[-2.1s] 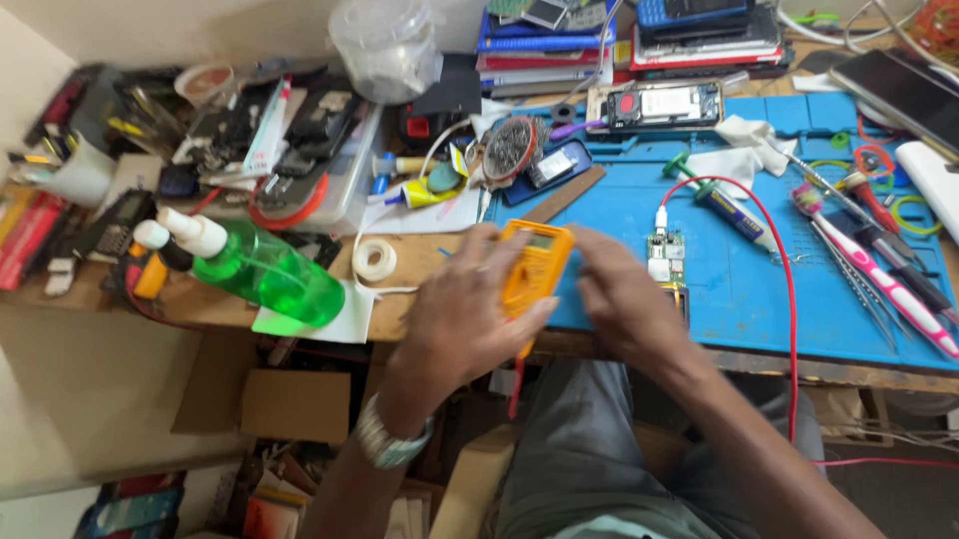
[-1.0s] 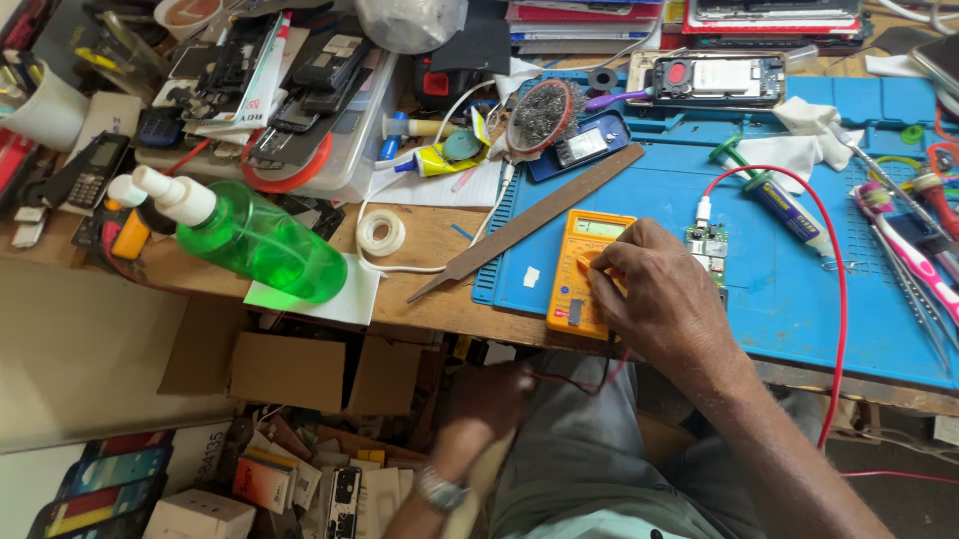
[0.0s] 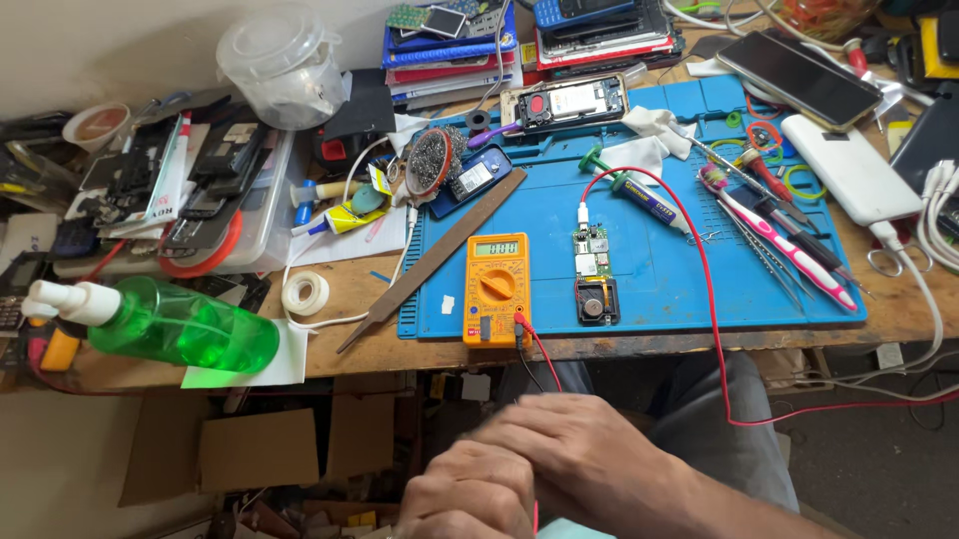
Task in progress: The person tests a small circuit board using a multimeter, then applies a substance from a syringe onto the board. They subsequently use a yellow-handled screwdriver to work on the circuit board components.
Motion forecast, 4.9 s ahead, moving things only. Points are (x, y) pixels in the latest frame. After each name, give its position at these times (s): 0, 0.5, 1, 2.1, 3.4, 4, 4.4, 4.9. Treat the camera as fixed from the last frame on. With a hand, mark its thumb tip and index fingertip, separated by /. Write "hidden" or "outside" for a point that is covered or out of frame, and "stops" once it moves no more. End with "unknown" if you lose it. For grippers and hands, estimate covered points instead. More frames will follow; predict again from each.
yellow digital multimeter: (496, 290) (531, 285) (466, 293) stops
red multimeter probe: (535, 514) (870, 390) (670, 346) (629, 221) (638, 221) (644, 231) (629, 235) (621, 241)
black multimeter probe: (643, 411) (848, 390) (573, 319) (538, 234) (536, 240) (531, 240) (542, 235) (546, 241)
left hand: outside (568, 334)/(563, 309) (579, 322)/(598, 284) (557, 232)/(553, 229) (550, 239)/(543, 230) (552, 233)/(546, 231) (563, 227)/(555, 223) (564, 234)/(557, 227)
right hand: (506, 491)/(467, 435) (909, 443)/(877, 377) (630, 337)/(638, 301) (601, 228)/(601, 223) (606, 225)/(607, 216) (619, 234)/(618, 219) (606, 235)/(605, 219) (601, 244)/(601, 223)

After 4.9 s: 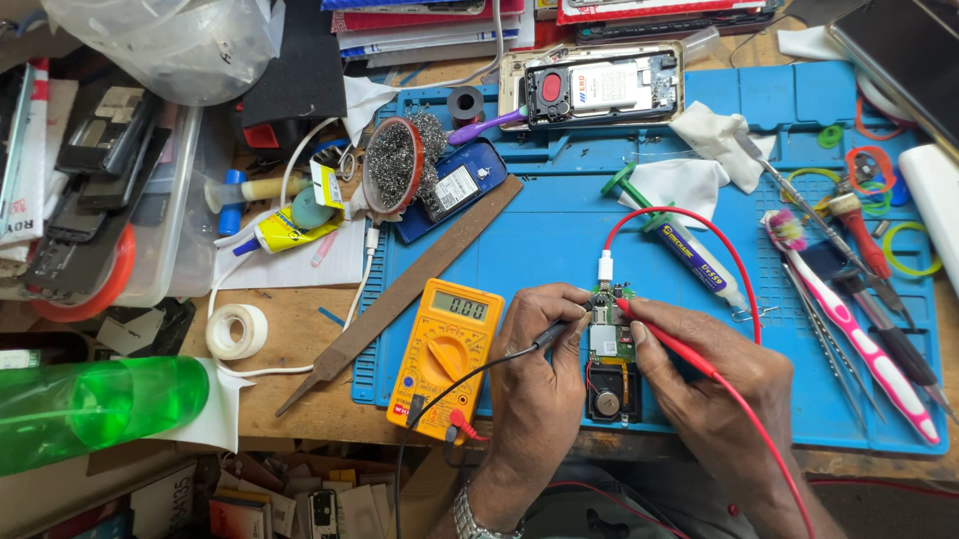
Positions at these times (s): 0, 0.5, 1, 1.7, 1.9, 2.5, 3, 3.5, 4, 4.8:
red multimeter probe: (667, 340) (662, 347) (659, 347) (645, 347) (653, 348) (648, 347) (649, 347) (671, 334) (661, 338) (649, 340)
right hand: (636, 337)/(639, 303) (628, 341)/(633, 305) (627, 342)/(630, 306) (620, 340)/(620, 306) (620, 337)/(622, 301) (613, 339)/(615, 305) (616, 338)/(618, 304) (635, 330)/(640, 302) (629, 334)/(632, 304) (622, 335)/(622, 306)

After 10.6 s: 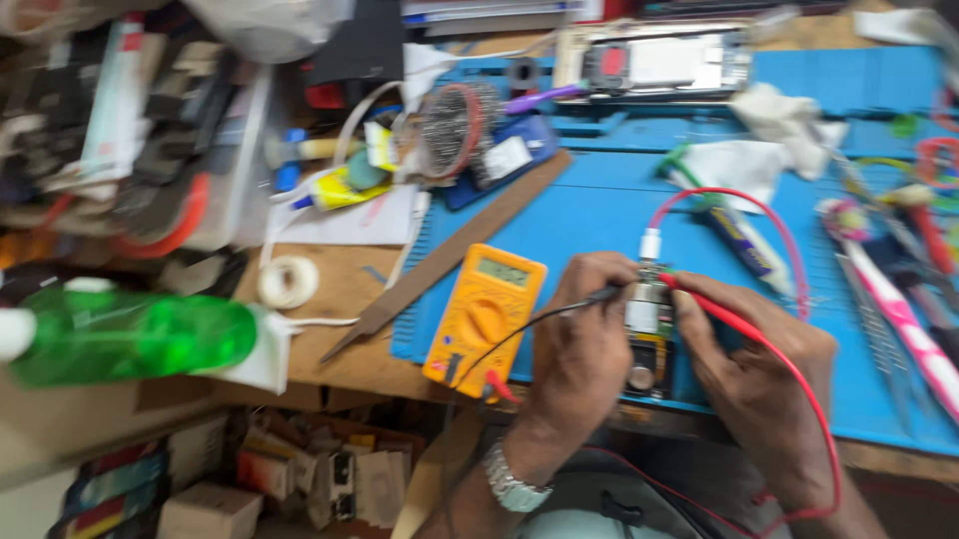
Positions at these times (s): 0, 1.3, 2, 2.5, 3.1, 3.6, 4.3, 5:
yellow digital multimeter: (485, 320) (485, 320) (485, 320) (485, 320) (485, 320) (485, 320) (507, 359) (306, 293)
red multimeter probe: (713, 310) (718, 314) (718, 313) (721, 312) (903, 423) (430, 485) hidden hidden
black multimeter probe: (604, 295) (607, 295) (607, 294) (599, 291) (492, 414) (420, 498) hidden hidden
left hand: (627, 291)/(625, 278) (635, 292)/(629, 278) (638, 293)/(629, 279) (632, 288)/(624, 280) (674, 393)/(659, 392) (411, 507)/(431, 490) (510, 436)/(488, 400) (625, 487)/(589, 417)
right hand: (682, 304)/(688, 273) (683, 312)/(688, 283) (685, 312)/(690, 282) (685, 309)/(687, 280) (816, 384)/(810, 344) (700, 464)/(676, 429) outside/(698, 505) (877, 496)/(918, 452)

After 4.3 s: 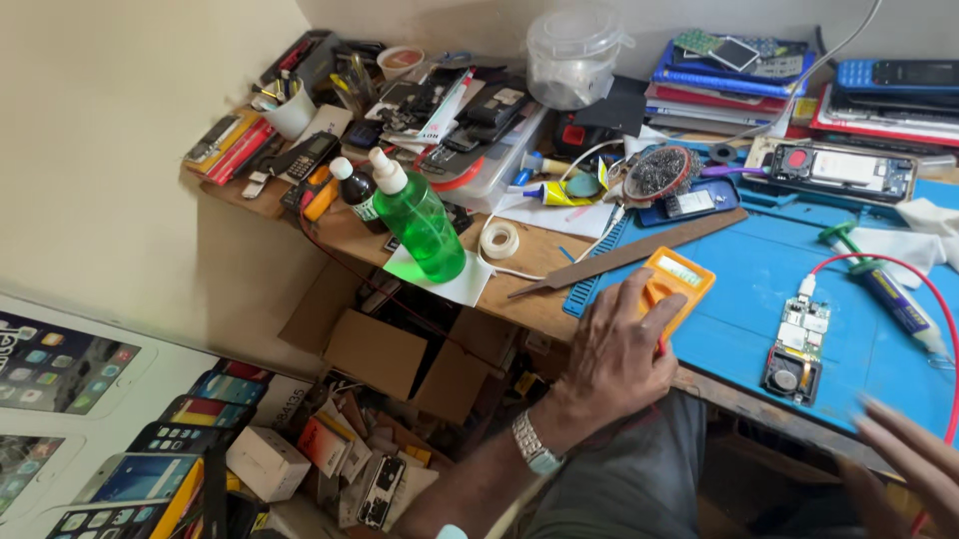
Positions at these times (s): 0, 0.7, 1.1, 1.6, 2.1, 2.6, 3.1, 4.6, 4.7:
yellow digital multimeter: (661, 301) (548, 226) stops
small green phone circuit board: (796, 350) (796, 350) (778, 333) (770, 357) (760, 376) (710, 307) (748, 328) hidden hidden
red USB cable with white plug: (950, 337) (950, 337) (906, 473) (885, 484) (867, 469) outside hidden hidden hidden
left hand: (663, 333)/(677, 279) (753, 379)/(753, 300) (767, 359)/(820, 304) (729, 375)/(831, 340) (762, 386)/(814, 366) (740, 338)/(771, 293) (772, 354)/(797, 312) unknown
right hand: (806, 441)/(818, 385) outside (899, 337)/(906, 297) (861, 400)/(858, 376) (857, 435)/(864, 408) outside outside (865, 498)/(916, 467) (828, 453)/(852, 414)

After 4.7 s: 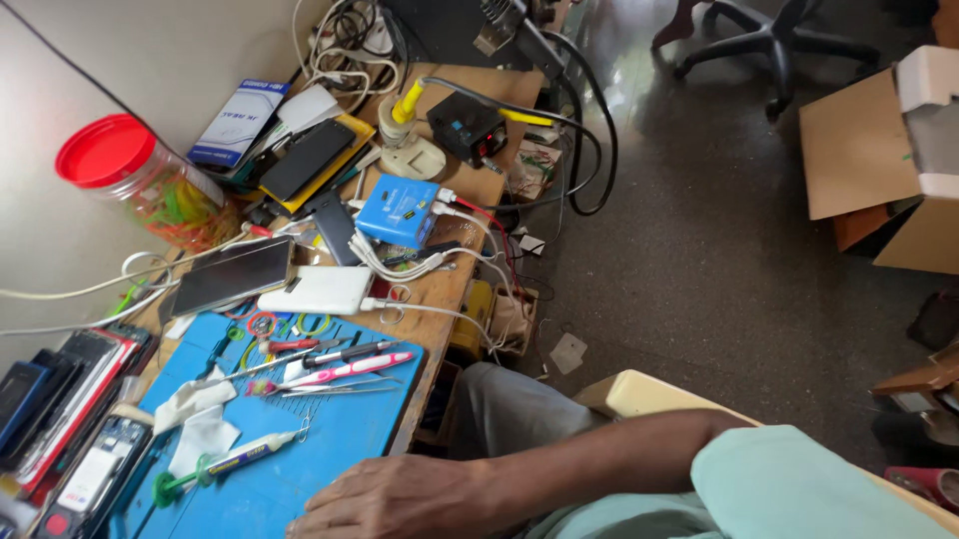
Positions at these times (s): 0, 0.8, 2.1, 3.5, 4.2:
flux paste syringe with green plunger: (229, 460) (229, 460) (273, 467) (294, 478) (289, 485)
left hand: (339, 498)/(302, 485) outside outside stops
right hand: outside/(301, 536) outside (281, 492)/(228, 463) (284, 511)/(259, 478) (274, 519)/(249, 483)

